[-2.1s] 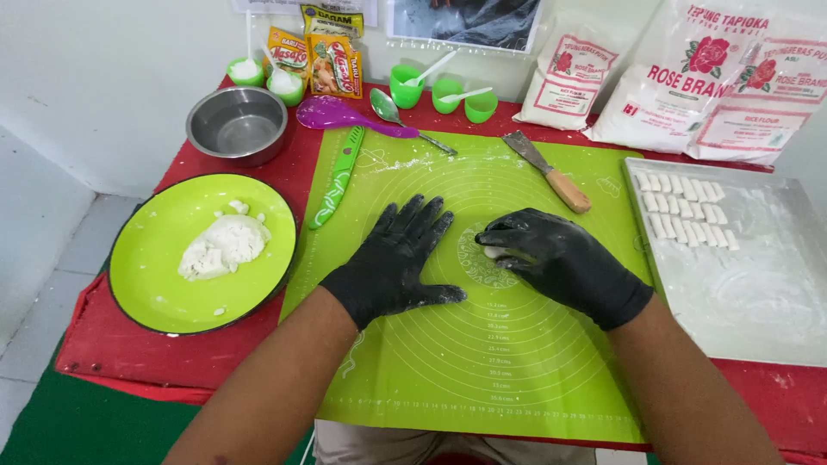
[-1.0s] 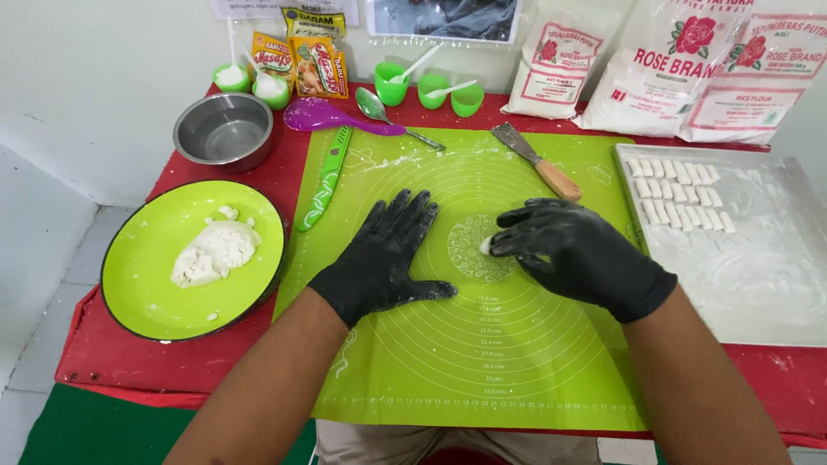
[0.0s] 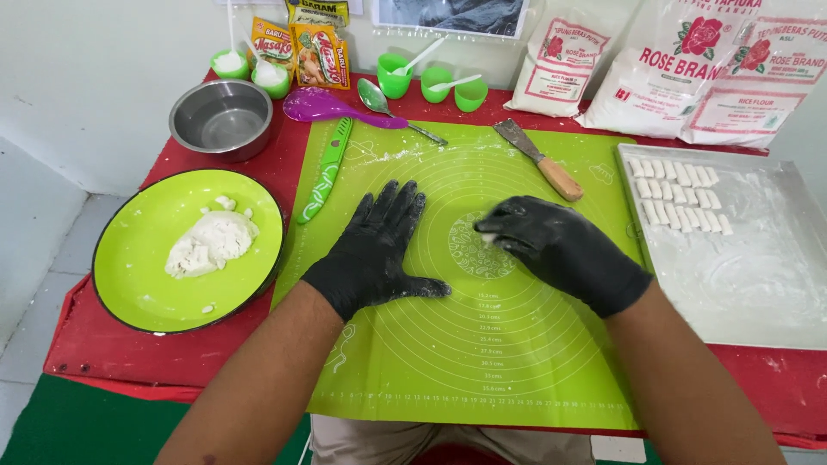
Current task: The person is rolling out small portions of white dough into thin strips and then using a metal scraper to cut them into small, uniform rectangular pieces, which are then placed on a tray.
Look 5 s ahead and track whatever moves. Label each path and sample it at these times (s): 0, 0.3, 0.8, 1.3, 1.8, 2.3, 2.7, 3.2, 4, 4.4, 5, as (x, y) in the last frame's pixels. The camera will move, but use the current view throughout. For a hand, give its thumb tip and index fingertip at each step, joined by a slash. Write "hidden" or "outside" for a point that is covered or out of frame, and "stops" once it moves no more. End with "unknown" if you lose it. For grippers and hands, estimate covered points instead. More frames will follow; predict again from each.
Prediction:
small piece of white dough: (491, 238) (470, 233) (491, 244) (508, 261) (497, 249) (469, 231) (494, 258) hidden hidden hidden hidden
left hand: (444, 294)/(421, 202) (442, 294)/(422, 202) (443, 294)/(422, 202) (443, 295)/(422, 202) (443, 293)/(422, 202) (445, 291)/(420, 199) (443, 290)/(417, 200) (443, 337)/(404, 255) (443, 339)/(391, 255) stops
right hand: (490, 248)/(476, 228) (502, 231)/(468, 217) (518, 246)/(490, 240) (509, 271)/(498, 254) (496, 254)/(480, 245) (485, 249)/(459, 223) (538, 303)/(498, 274) (452, 284)/(436, 221) (479, 313)/(459, 248) (511, 333)/(496, 264) (375, 170)/(353, 111)

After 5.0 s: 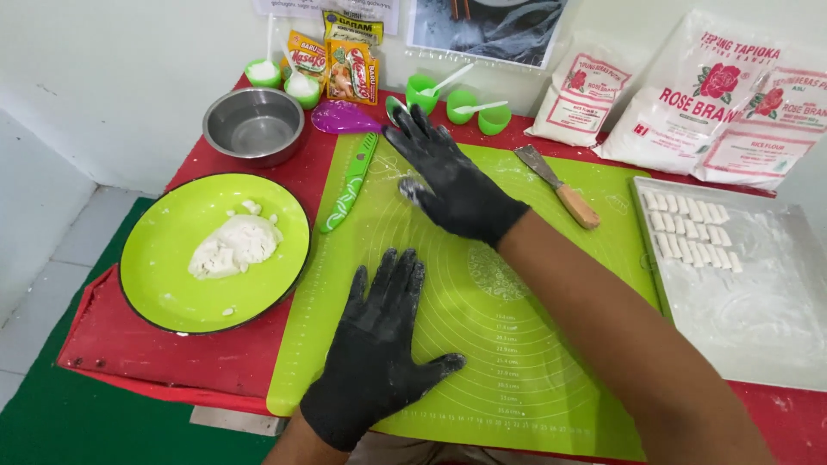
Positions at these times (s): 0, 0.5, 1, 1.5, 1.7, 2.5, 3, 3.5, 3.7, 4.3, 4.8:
small piece of white dough: hidden (516, 287) (512, 282) (509, 277) (508, 275) (451, 237) hidden hidden hidden hidden (501, 291)
right hand: (404, 185)/(389, 127) (545, 378)/(529, 308) (427, 253)/(414, 199) (443, 272)/(428, 215) (536, 362)/(514, 298) (379, 178)/(359, 131) (504, 343)/(486, 273) (476, 316)/(461, 254) (408, 233)/(388, 183) (458, 296)/(441, 232) (510, 356)/(505, 281)

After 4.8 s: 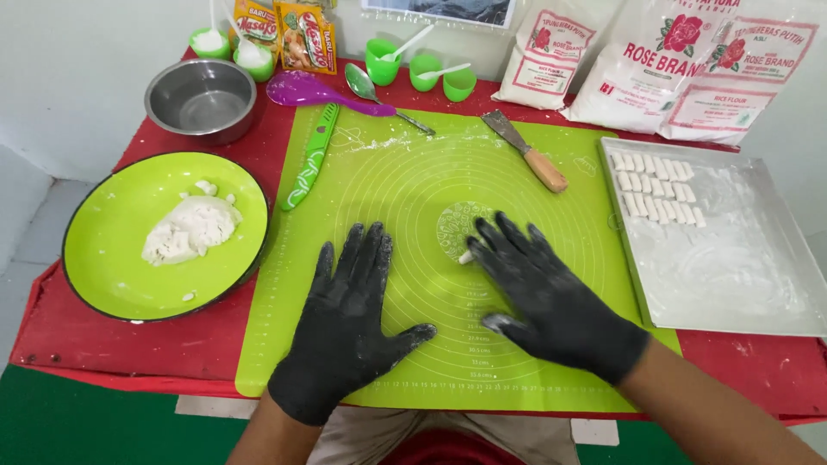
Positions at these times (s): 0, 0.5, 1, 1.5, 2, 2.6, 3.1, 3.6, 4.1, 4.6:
small piece of white dough: (468, 257) (414, 203) (437, 229) (465, 260) (425, 210) (464, 249) (438, 227) (418, 210) (428, 241) (462, 274)
right hand: (480, 321)/(471, 246) (340, 150)/(312, 95) (439, 281)/(420, 213) (473, 309)/(458, 240) (339, 145)/(312, 93) (488, 336)/(462, 263) (450, 298)/(433, 231) (328, 131)/(302, 68) (458, 305)/(429, 236) (466, 321)/(450, 247)

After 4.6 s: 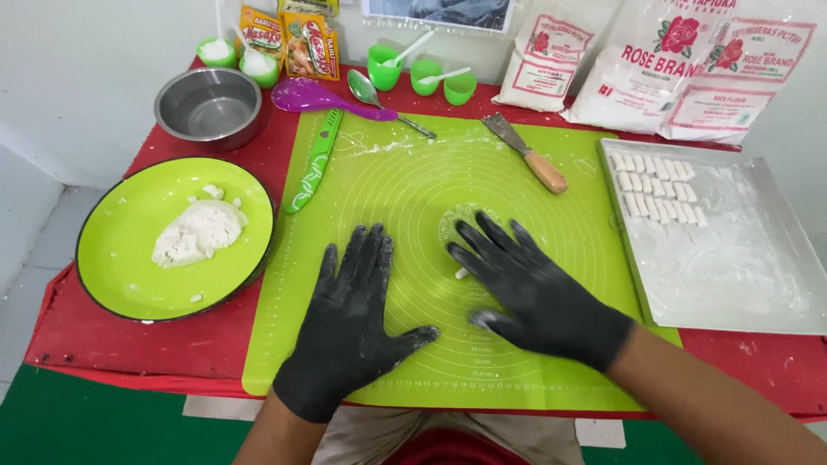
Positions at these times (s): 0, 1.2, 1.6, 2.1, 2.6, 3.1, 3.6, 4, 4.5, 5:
small piece of white dough: (463, 273) (473, 258) (458, 280) (411, 219) (420, 247) (477, 278) (416, 236) (414, 217) stops
left hand: (436, 329)/(386, 240) (437, 333)/(377, 238) (437, 332)/(379, 240) (437, 332)/(368, 235) stops
right hand: (467, 319)/(450, 247) (505, 360)/(477, 293) (446, 305)/(427, 242) (320, 151)/(293, 96) (434, 288)/(402, 225) (496, 344)/(483, 274) (351, 196)/(326, 146) (366, 112)/(332, 48) (534, 181)/(541, 133) (555, 137)/(560, 117)

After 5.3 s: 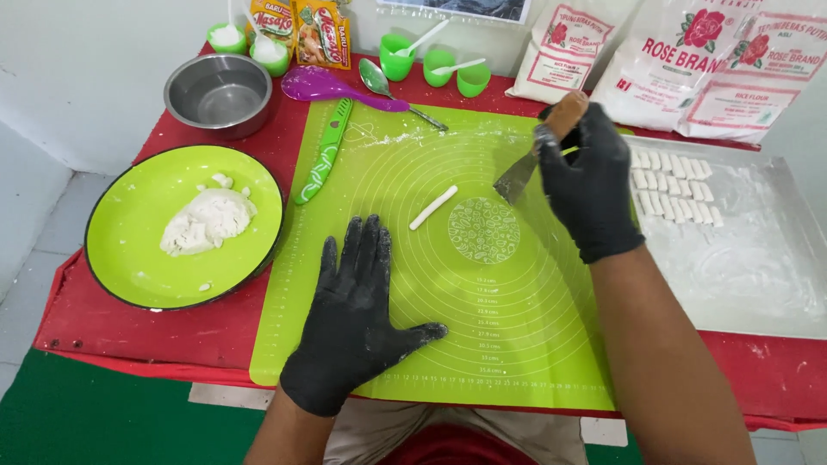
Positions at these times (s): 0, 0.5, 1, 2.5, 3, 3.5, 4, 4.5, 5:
metal scraper with wooden handle: (539, 150) (483, 151) (466, 156) (450, 165) (456, 161) (439, 174) (437, 176) (435, 181) (473, 153)
right hand: (543, 128)/(547, 124) (471, 153)/(482, 140) (457, 158)/(467, 146) (442, 162)/(448, 156) (447, 163)/(454, 154) (429, 180)/(438, 161) (425, 183)/(433, 164) (425, 186)/(435, 172) (465, 156)/(471, 146)

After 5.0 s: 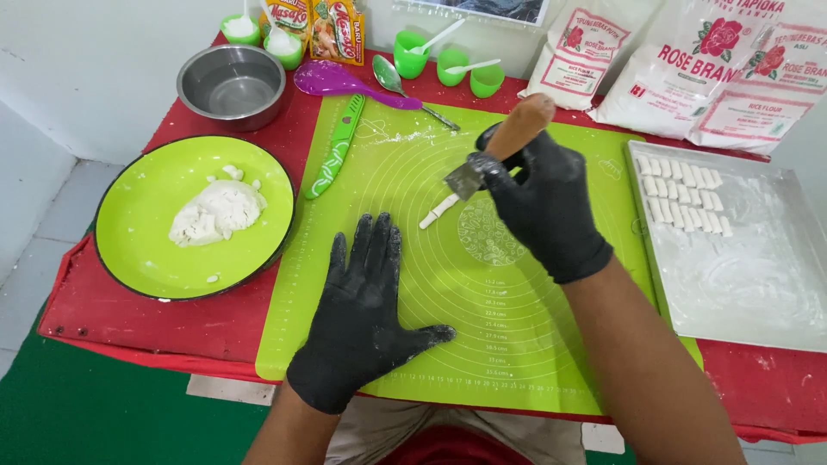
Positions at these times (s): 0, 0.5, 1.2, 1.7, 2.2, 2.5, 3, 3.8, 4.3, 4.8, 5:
metal scraper with wooden handle: (492, 152) (483, 162) (479, 164) (468, 165) (486, 155) (539, 135) (526, 147) (519, 154) (514, 155) stops
left hand: (454, 331)/(395, 228) (453, 331)/(395, 228) (452, 331)/(395, 229) (453, 332)/(396, 228) (452, 331)/(394, 230) (450, 329)/(396, 233) (460, 197)/(447, 150) (453, 163)/(451, 153) (456, 161)/(448, 155) (434, 168)/(445, 153) (449, 160)/(449, 151)
right hand: (481, 155)/(488, 145) (471, 167)/(479, 155) (466, 171)/(474, 156) (455, 174)/(467, 151) (473, 160)/(479, 147) (535, 124)/(539, 136) (522, 136)/(525, 144) (511, 141)/(515, 150) (511, 147)/(512, 152) (557, 131)/(552, 102) (510, 147)/(518, 150)

